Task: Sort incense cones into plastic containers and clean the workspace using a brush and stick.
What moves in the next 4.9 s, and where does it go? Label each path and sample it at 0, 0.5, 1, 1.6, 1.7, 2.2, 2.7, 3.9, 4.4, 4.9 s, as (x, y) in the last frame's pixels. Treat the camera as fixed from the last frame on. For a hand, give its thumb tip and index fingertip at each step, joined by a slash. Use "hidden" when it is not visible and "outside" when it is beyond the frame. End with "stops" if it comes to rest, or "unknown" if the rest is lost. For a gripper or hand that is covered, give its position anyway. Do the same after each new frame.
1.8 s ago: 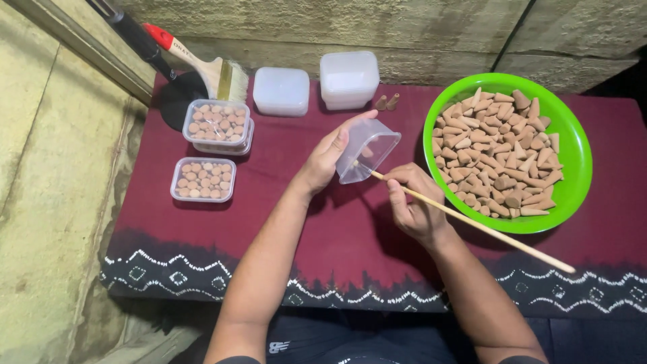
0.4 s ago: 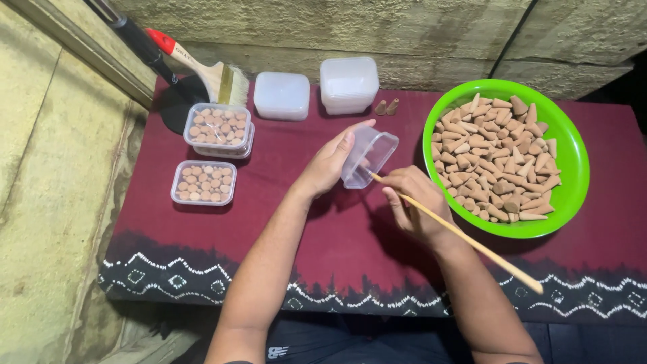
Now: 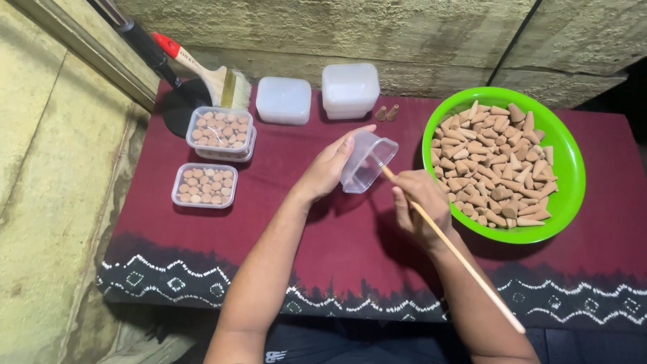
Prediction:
long thin wooden brush: (448, 241) (450, 244) (440, 246) (442, 246) (436, 255) (448, 248) (442, 255) (432, 249) (443, 247) (448, 242)
left hand: (351, 137)/(373, 128) (348, 135)/(370, 129) (348, 134)/(373, 130) (350, 133)/(375, 131) (345, 133)/(372, 131) (345, 133)/(371, 131) (351, 140)/(373, 137) (352, 147)/(371, 138) (351, 148)/(374, 141) (351, 149)/(377, 143)
right hand: (395, 189)/(390, 181) (396, 193)/(390, 185) (381, 199)/(375, 192) (391, 194)/(386, 188) (373, 208)/(368, 202) (399, 197)/(393, 186) (376, 207)/(369, 200) (372, 210)/(366, 203) (373, 208)/(364, 202) (373, 204)/(364, 200)

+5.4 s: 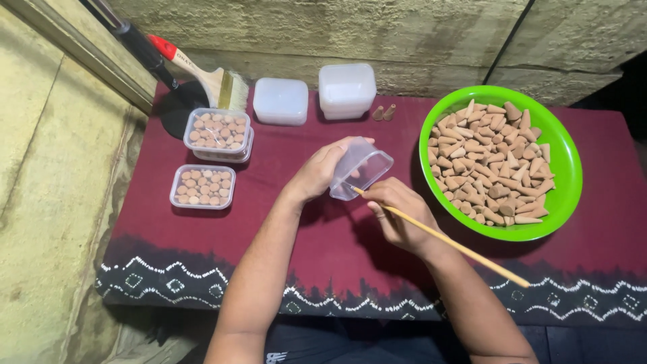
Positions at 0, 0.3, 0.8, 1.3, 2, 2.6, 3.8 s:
long thin wooden brush: (436, 234) (461, 241) (436, 242) (439, 251) (442, 252) (444, 262) (442, 248)
right hand: (367, 202)/(361, 197) (390, 197)/(384, 191) (369, 201)/(366, 197) (376, 203)/(372, 201) (375, 207)/(369, 203) (397, 194)/(394, 186) (394, 190)/(389, 183)

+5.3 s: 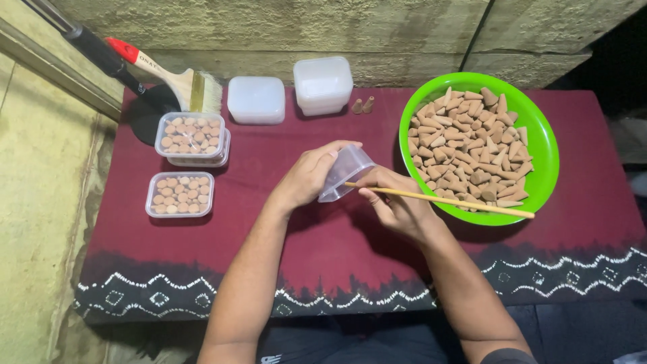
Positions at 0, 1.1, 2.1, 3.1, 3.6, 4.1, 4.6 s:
empty clear plastic container: (346, 172) (346, 173) (343, 166) (345, 164) (344, 161) (340, 158) (336, 154)
long thin wooden brush: (434, 199) (440, 200) (452, 206) (434, 209) (438, 212) (428, 208) (433, 217)
left hand: (333, 151)/(362, 142) (335, 151)/(362, 145) (328, 148)/(354, 138) (333, 141)/(352, 131) (329, 138)/(350, 127) (325, 136)/(345, 126) (318, 134)/(339, 122)
right hand: (358, 187)/(356, 186) (360, 190)/(358, 191) (371, 186)/(365, 186) (361, 193)/(359, 200) (370, 184)/(359, 179) (361, 192)/(352, 193) (369, 192)/(363, 194)

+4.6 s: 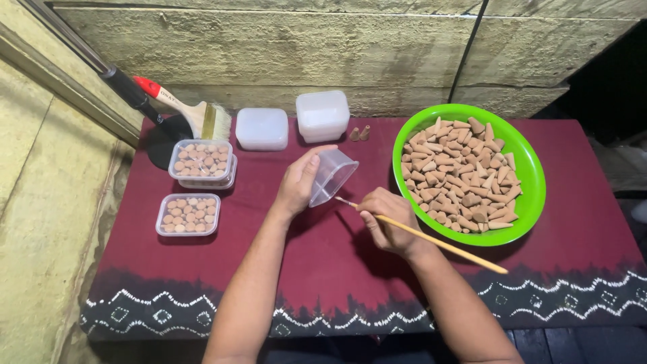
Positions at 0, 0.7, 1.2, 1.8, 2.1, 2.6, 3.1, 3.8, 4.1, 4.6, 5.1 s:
long thin wooden brush: (421, 235) (403, 241) (439, 224) (410, 252) (405, 263) (421, 246) (404, 242) (402, 240) (389, 246) (397, 246) (397, 249)
right hand: (360, 211)/(356, 213) (348, 212)/(339, 210) (370, 208)/(359, 208) (367, 207)/(360, 197) (349, 225)/(341, 219) (364, 217)/(356, 215) (356, 202)/(352, 195) (357, 204)/(348, 196) (348, 210)/(346, 205) (361, 209)/(356, 200) (350, 213)/(345, 210)

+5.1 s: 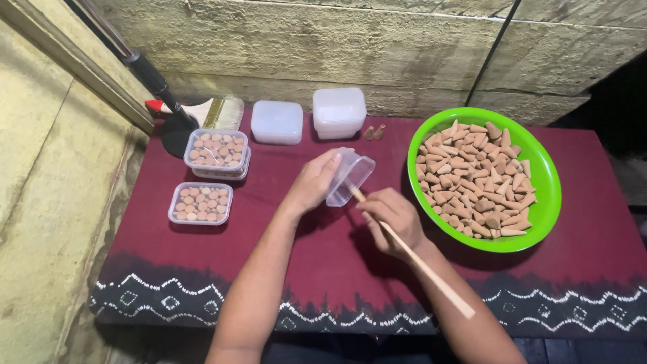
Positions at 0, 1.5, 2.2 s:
long thin wooden brush: (407, 250) (435, 249) (430, 251)
right hand: (362, 211)/(357, 208) (384, 210)/(374, 201) (384, 210)/(378, 199)

